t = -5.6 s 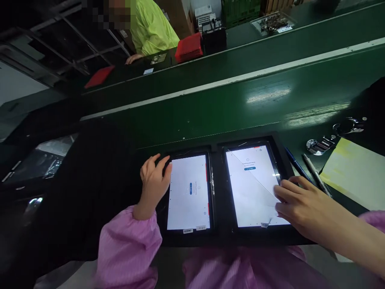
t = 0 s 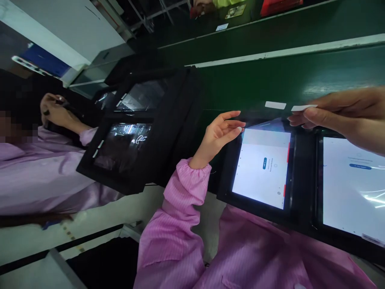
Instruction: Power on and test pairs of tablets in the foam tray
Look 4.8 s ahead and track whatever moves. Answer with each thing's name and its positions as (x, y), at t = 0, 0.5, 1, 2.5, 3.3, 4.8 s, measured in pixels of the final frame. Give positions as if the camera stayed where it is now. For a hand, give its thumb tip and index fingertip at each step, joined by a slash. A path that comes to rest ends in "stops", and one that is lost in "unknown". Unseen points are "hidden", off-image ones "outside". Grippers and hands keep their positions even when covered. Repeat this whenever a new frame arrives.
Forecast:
clear screen film with white labels: (274, 117) (260, 167) (258, 167) (258, 167) (258, 167) hidden
left hand: (243, 127)/(240, 115) (277, 144)/(275, 140) (262, 161)/(261, 156) (267, 163)/(267, 160) (267, 150)/(267, 140) (320, 110)/(304, 107)
right hand: (305, 109)/(294, 115) (304, 208)/(278, 201) outside/(369, 144) outside/(362, 153) (333, 152)/(319, 146) unknown

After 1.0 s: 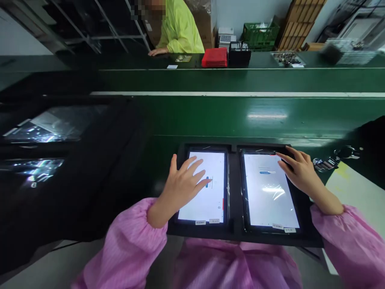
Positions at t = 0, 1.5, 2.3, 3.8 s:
left hand: (209, 181)/(209, 176) (213, 182)/(214, 179) (215, 169)/(215, 161) (211, 146)/(217, 139)
right hand: (279, 161)/(273, 157) (281, 165)/(270, 164) (255, 165)/(249, 161) unknown

